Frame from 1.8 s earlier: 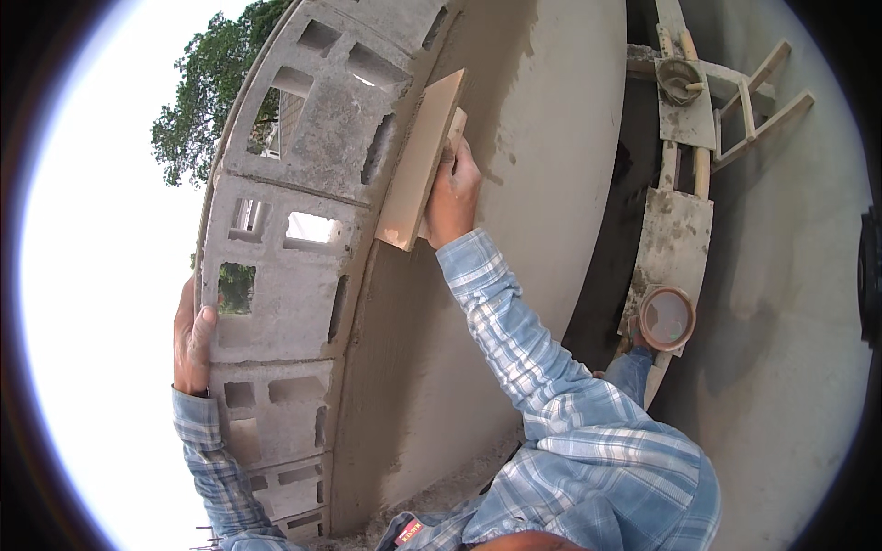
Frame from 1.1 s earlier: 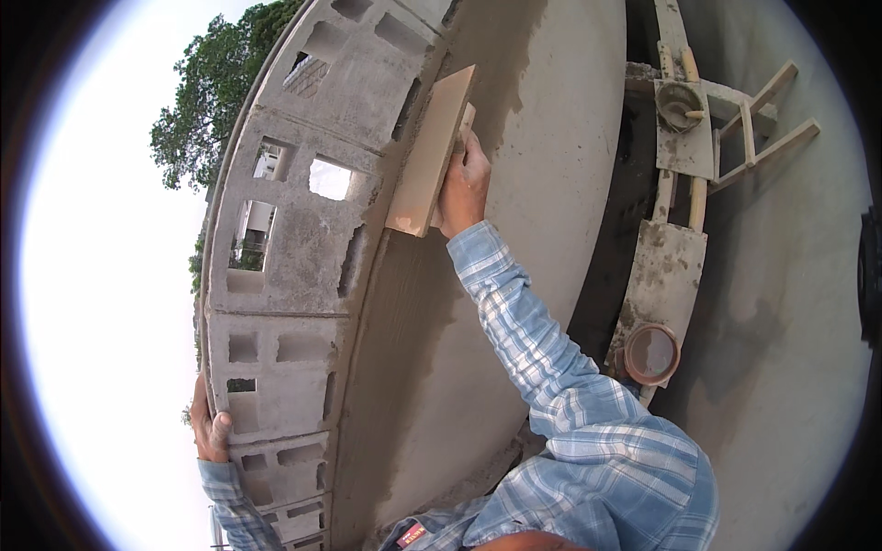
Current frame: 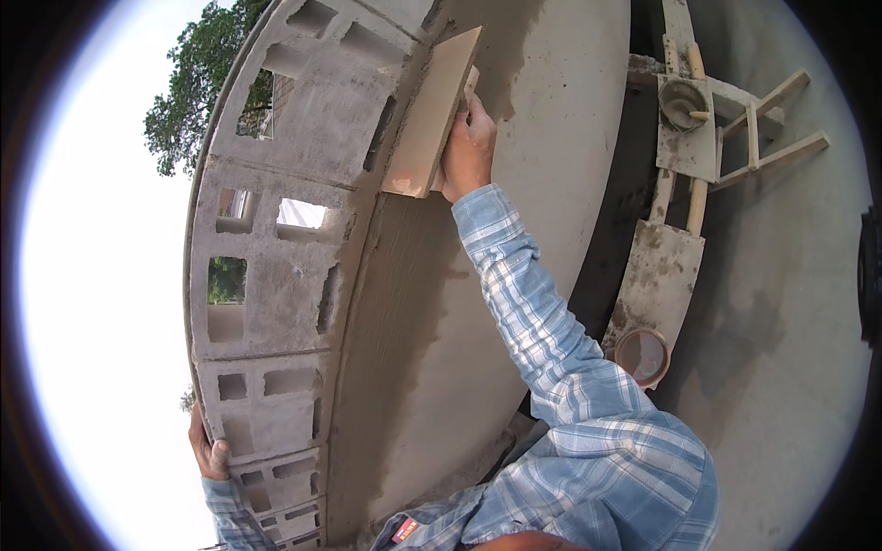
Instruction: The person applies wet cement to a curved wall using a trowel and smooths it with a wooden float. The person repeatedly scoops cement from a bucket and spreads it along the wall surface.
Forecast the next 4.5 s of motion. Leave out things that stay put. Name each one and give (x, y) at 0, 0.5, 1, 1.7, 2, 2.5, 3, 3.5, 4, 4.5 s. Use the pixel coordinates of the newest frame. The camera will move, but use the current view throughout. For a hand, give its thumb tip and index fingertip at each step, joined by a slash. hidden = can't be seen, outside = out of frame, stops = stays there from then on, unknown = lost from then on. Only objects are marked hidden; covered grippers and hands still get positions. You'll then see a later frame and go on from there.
wooden plastering float: (433, 113) (452, 61) (450, 71) (485, 9) (455, 75) (517, 42) (406, 172) (464, 192) (357, 445) (401, 292)
left hand: (223, 448)/(209, 392) (223, 445)/(209, 391) (223, 447)/(209, 392) (224, 447)/(202, 395) (225, 444)/(203, 393) (226, 443)/(203, 391) (224, 441)/(206, 389) (220, 422)/(199, 373) (227, 412)/(208, 358) (226, 408)/(209, 357)
right hand: (461, 89)/(454, 83) (481, 47)/(464, 46) (482, 48)/(467, 51) outside (484, 55)/(466, 50) (521, 28)/(539, 26) (425, 193)/(439, 158) (447, 137)/(464, 111) (366, 464)/(374, 431) (415, 288)/(399, 268)

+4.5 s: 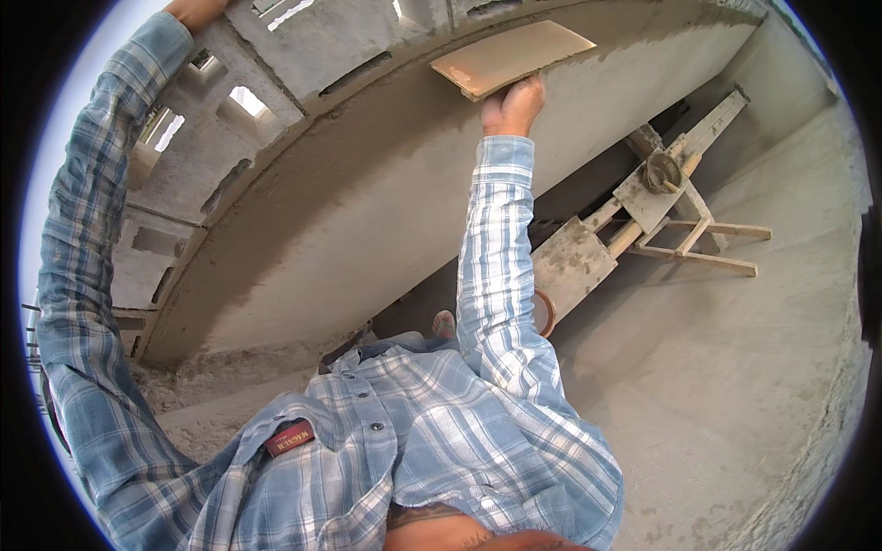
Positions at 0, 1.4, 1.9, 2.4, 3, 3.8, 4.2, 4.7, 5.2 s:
wooden plastering float: (511, 58) (411, 96) (278, 218) (403, 104) (434, 75) (483, 54) (366, 127) (460, 70) (506, 46)
right hand: (535, 61)/(527, 45) (429, 97)/(430, 78) (306, 203)/(323, 173) (445, 100)/(423, 82) (466, 75)/(460, 63) (519, 52)/(507, 42) (398, 125)/(402, 108) (499, 72)/(479, 57) (536, 51)/(522, 41)

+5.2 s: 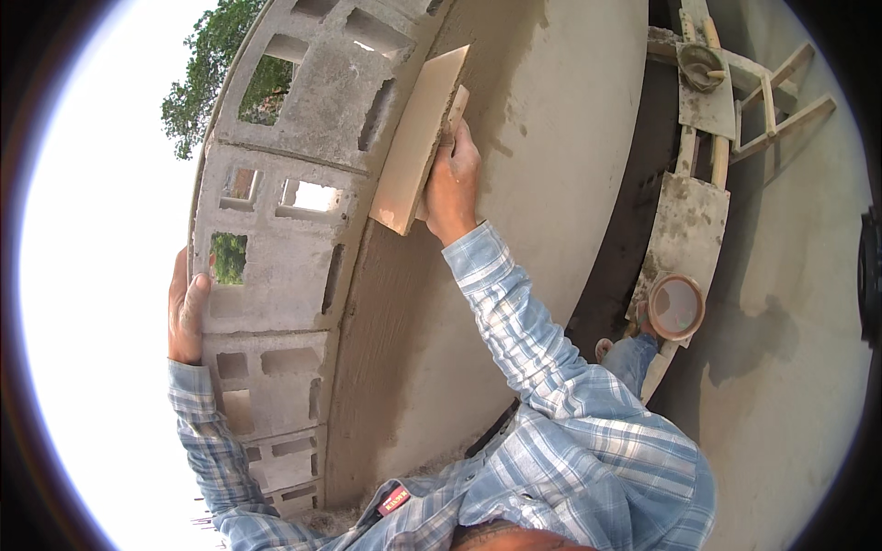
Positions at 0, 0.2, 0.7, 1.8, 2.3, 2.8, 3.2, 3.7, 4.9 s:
wooden plastering float: (420, 139) (419, 131) outside (363, 344) (406, 241) (474, 429) (698, 189) (699, 285) (563, 342)
left hand: (204, 276)/(202, 242) (206, 292)/(201, 258) (207, 296)/(201, 260) (216, 288)/(200, 247) (206, 347)/(191, 321) (227, 533)/(223, 530) (495, 428)/(488, 431) (515, 352)/(500, 338) (536, 456)/(534, 458)
right hand: (442, 122)/(434, 112) (443, 110)/(433, 102) outside (395, 334)/(377, 306) (399, 263)/(412, 224) (499, 424)/(473, 422) (699, 183)/(701, 181) (702, 277)/(703, 269) (582, 347)/(565, 328)

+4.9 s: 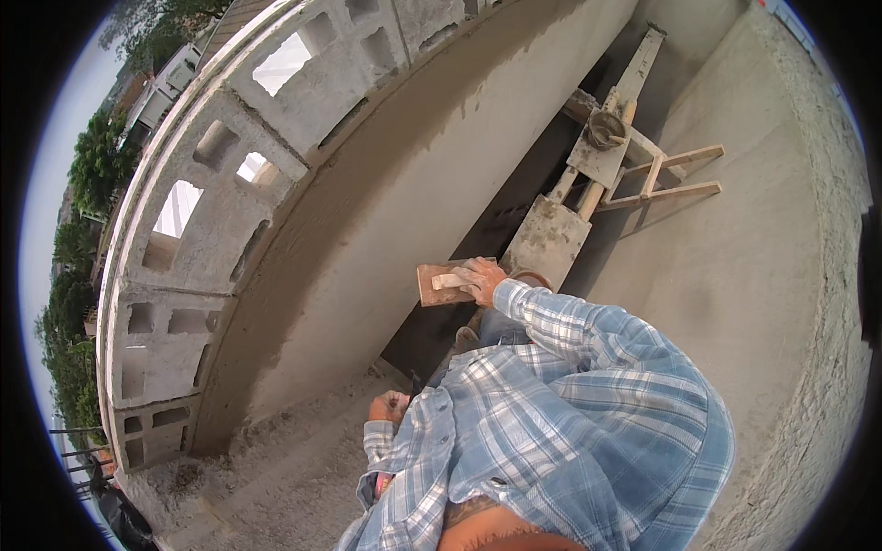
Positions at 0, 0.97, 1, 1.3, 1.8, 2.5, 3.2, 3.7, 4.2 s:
wooden plastering float: (449, 281) (607, 356) (607, 348) (612, 262) (635, 216) (601, 122) (572, 15) (551, 3) (541, 3)
left hand: (405, 398)/(402, 401) (414, 204)/(414, 199) (420, 200)/(419, 195) (498, 126)/(499, 121) (485, 146)/(489, 143) (491, 145)/(490, 142) outside outside outside
right hand: (465, 288)/(454, 269) (618, 347)/(607, 355) (621, 342)/(610, 349) (624, 262)/(618, 263) (645, 214)/(636, 216) (613, 120)/(601, 119) (582, 15)/(571, 12) (562, 1)/(550, 1) (553, 1)/(537, 2)

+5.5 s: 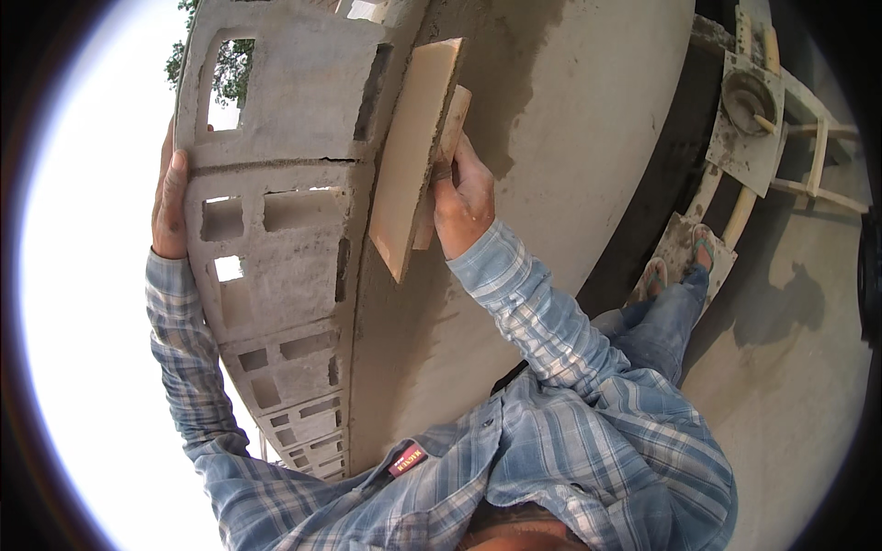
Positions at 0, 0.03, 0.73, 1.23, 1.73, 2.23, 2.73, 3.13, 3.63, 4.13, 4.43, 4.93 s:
wooden plastering float: (418, 154) (412, 174) (478, 184) (413, 167) (422, 134) (437, 57) (447, 38) outside outside outside outside (443, 42)
right hand: (440, 123)/(428, 107) (432, 144)/(426, 123) (486, 186)/(479, 156) (429, 138)/(419, 124) (443, 121)/(435, 98) (467, 33)/(458, 23) (481, 7)/(468, 3) outside outside outside outside (473, 16)/(465, 12)

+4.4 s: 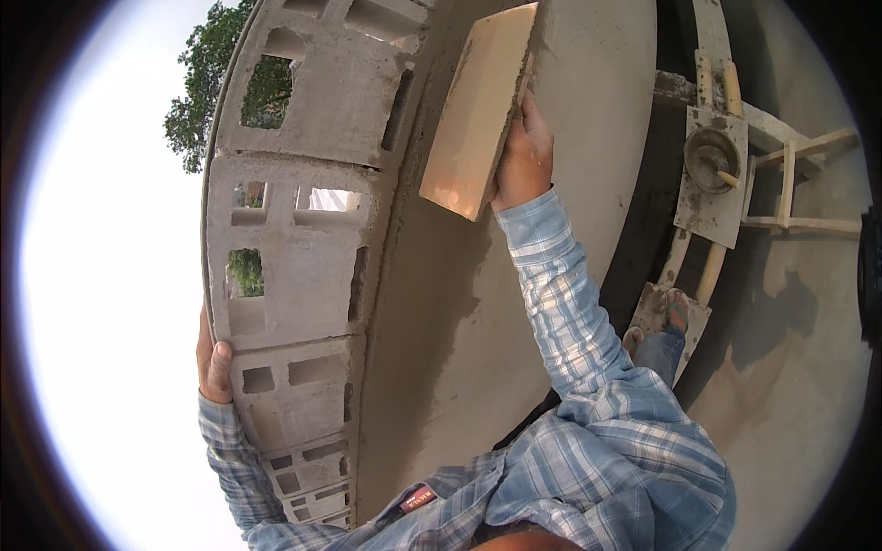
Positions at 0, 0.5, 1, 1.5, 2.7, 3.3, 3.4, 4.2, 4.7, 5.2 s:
wooden plastering float: (478, 113) (411, 226) (429, 172) (443, 110) (466, 47) (482, 8) (476, 23) outside outside (437, 145)
left hand: (229, 360)/(218, 289) (154, 323)/(187, 299) (221, 356)/(216, 290) (225, 344)/(213, 290) (191, 386)/(201, 291) (207, 378)/(203, 284) (236, 369)/(209, 286) (242, 362)/(218, 296) stops
right hand: (511, 90)/(490, 82) (431, 211)/(428, 184) (457, 147)/(440, 133) (468, 91)/(450, 89) (492, 26)/(475, 29) outside (507, 4)/(486, 6) outside outside (455, 121)/(460, 106)

